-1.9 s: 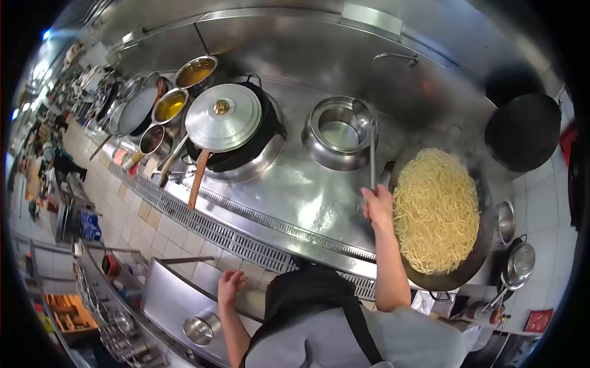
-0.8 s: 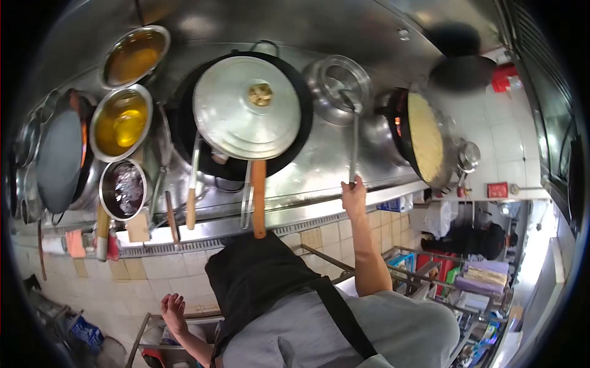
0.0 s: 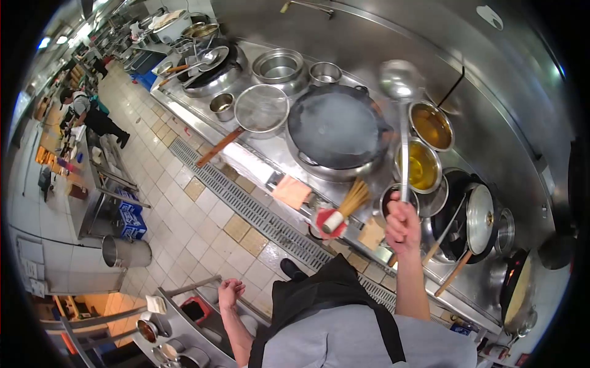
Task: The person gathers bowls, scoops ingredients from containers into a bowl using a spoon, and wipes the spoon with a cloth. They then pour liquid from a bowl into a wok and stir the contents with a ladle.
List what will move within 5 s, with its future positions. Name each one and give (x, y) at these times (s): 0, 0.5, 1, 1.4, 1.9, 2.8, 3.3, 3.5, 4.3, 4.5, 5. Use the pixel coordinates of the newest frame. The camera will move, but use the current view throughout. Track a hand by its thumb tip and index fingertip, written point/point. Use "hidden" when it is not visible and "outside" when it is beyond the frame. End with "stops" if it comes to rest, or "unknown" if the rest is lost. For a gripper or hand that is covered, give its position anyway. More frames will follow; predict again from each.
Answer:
long steel ladle: (404, 124) (252, 134) (244, 137) (244, 137) hidden hidden hidden hidden hidden hidden hidden
left hand: (234, 280)/(235, 279) (207, 213)/(208, 213) (233, 193)/(235, 193) (262, 211)/(260, 217) (277, 208)/(274, 210) (312, 302)/(311, 300) outside outside outside outside outside
right hand: (405, 204)/(395, 197) (246, 171)/(258, 157) (271, 211)/(275, 211) (262, 213)/(264, 214) (251, 270)/(246, 267) (250, 339)/(250, 336) outside outside outside outside outside

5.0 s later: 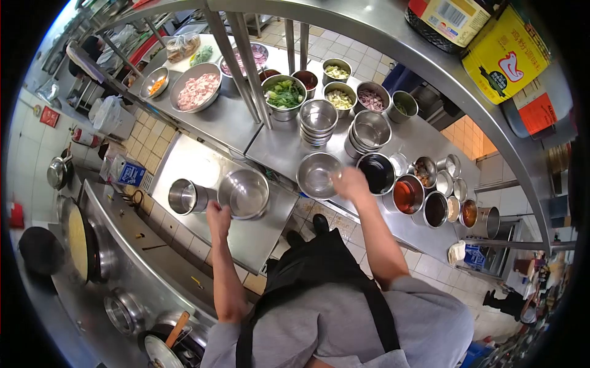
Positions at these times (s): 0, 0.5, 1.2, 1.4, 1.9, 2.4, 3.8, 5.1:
deep steel bowl: (243, 193) (243, 234) (242, 238) (240, 238) (228, 247) stops
wide steel bowl: hidden hidden (250, 231) (249, 229) (289, 211) (248, 190) (242, 202) (253, 197)
deep steel bowl: hidden hidden hidden hidden hidden hidden (235, 163) (278, 161)
round steel mixing bowl: (319, 175) (294, 161) (284, 153) (284, 153) (284, 153) (284, 153) (285, 152) (276, 139)
small steel pot: (186, 197) (186, 197) (186, 197) (186, 197) (185, 197) (204, 220) (196, 227) (215, 222)
left hand: (225, 206)/(221, 208) (229, 243)/(225, 241) (231, 240)/(226, 239) (230, 238)/(227, 239) (188, 209)/(190, 218) (197, 233)/(192, 232) (215, 173)/(211, 175) (212, 237)/(211, 239)
right hand: (331, 171)/(343, 175) (307, 181)/(319, 171) (270, 222)/(270, 218) (266, 221)/(267, 217) (310, 212)/(306, 209) (268, 197)/(269, 193) (294, 157)/(303, 156) (272, 210)/(271, 205)

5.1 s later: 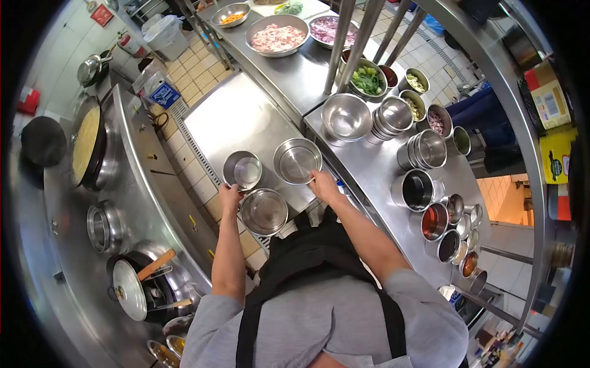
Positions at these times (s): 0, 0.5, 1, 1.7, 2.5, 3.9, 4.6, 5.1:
wide steel bowl: (298, 161) (320, 177) (363, 180) (345, 127) (338, 131) stops
deep steel bowl: (339, 136) (339, 136) (343, 131) (302, 116) (261, 211) stops
round steel mixing bowl: (347, 117) (347, 117) (346, 117) (278, 105) (347, 118) stops
small steel pot: (242, 171) (250, 164) (264, 157) stops
metal spoon: hidden hidden hidden hidden hidden (450, 271) (407, 299) (415, 293)
left hand: (236, 184)/(234, 186) (239, 177)/(236, 178) (334, 125)/(327, 125) (274, 128)/(276, 127) (246, 195)/(241, 178) (374, 273)/(372, 262) (329, 294)/(326, 289) (313, 295)/(312, 297)
right hand: (311, 181)/(312, 176) (335, 200)/(337, 195) (370, 208)/(375, 202) (354, 153)/(358, 147) (362, 235)/(362, 229) (451, 277)/(452, 274) (411, 305)/(410, 300) (410, 303)/(411, 299)

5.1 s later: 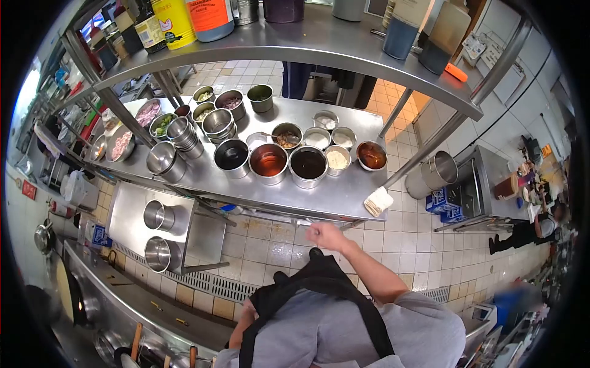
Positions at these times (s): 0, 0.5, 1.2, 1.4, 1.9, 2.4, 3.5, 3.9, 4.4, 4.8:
metal spoon: (304, 224) (312, 110) (289, 113) (282, 114) (264, 117) hidden (256, 122) (269, 127) (290, 134) (310, 164)
steel pot of dark sauce: (231, 155) (231, 155) (231, 155) (231, 155) (231, 155) (231, 155) (232, 153) (235, 147) (246, 132) (252, 122)
small steel cup: (258, 141) (258, 141) (258, 141) (258, 141) (258, 141) (258, 141) (258, 141) (274, 122) (275, 119) (276, 117)
left hand: (257, 301)/(259, 302) (252, 286)/(253, 286) (271, 294)/(273, 293) (262, 282)/(263, 281) (267, 286)/(268, 287) (253, 241)/(252, 241) (250, 163)/(244, 157) (248, 161)/(245, 154) (248, 147)/(247, 142) (245, 135)/(247, 131)
right hand: (310, 236)/(311, 232) (322, 117)/(319, 115) (347, 118)/(346, 117) (351, 120)/(351, 119) (273, 113)/(276, 112) (303, 149)/(303, 152) (268, 123)/(269, 123) (284, 111)/(286, 108) (296, 133)/(296, 132) (318, 180)/(317, 177)

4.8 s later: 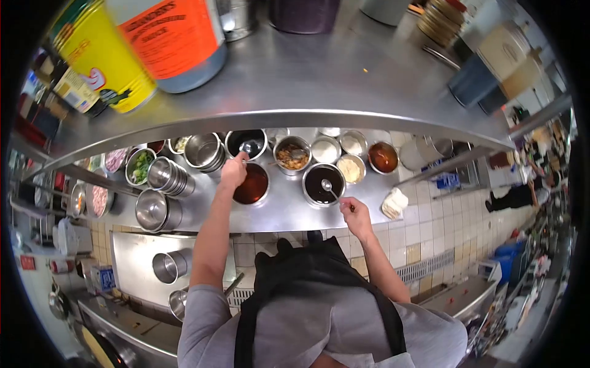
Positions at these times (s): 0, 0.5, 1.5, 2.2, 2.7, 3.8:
metal spoon: (331, 190) (354, 177) (291, 201) (209, 260) (165, 262) (128, 220)
left hand: (244, 164)/(245, 159) (266, 195)/(264, 191) (283, 241)/(285, 243) (207, 314)/(209, 307) (46, 226)/(43, 224) unknown
right hand: (343, 208)/(340, 203) (347, 189)/(342, 189) (305, 214)/(306, 218) (225, 263)/(224, 261) (175, 272)/(176, 269) (136, 228)/(133, 221)

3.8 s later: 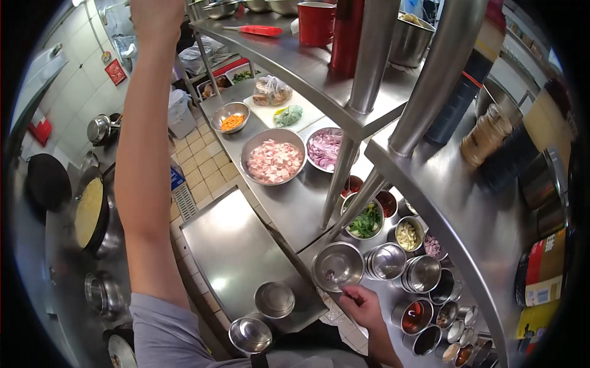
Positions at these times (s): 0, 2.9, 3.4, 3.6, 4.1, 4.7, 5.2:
metal spoon: (335, 280) hidden hidden (329, 347) (339, 359) outside (389, 362)
white paper towel: hidden (275, 31) (295, 313) (306, 335) (335, 366) outside (389, 350)
left hand: outside (286, 60)/(259, 43) (287, 307)/(291, 287) (302, 330)/(308, 317) outside/(338, 360) outside (381, 351)/(385, 344)

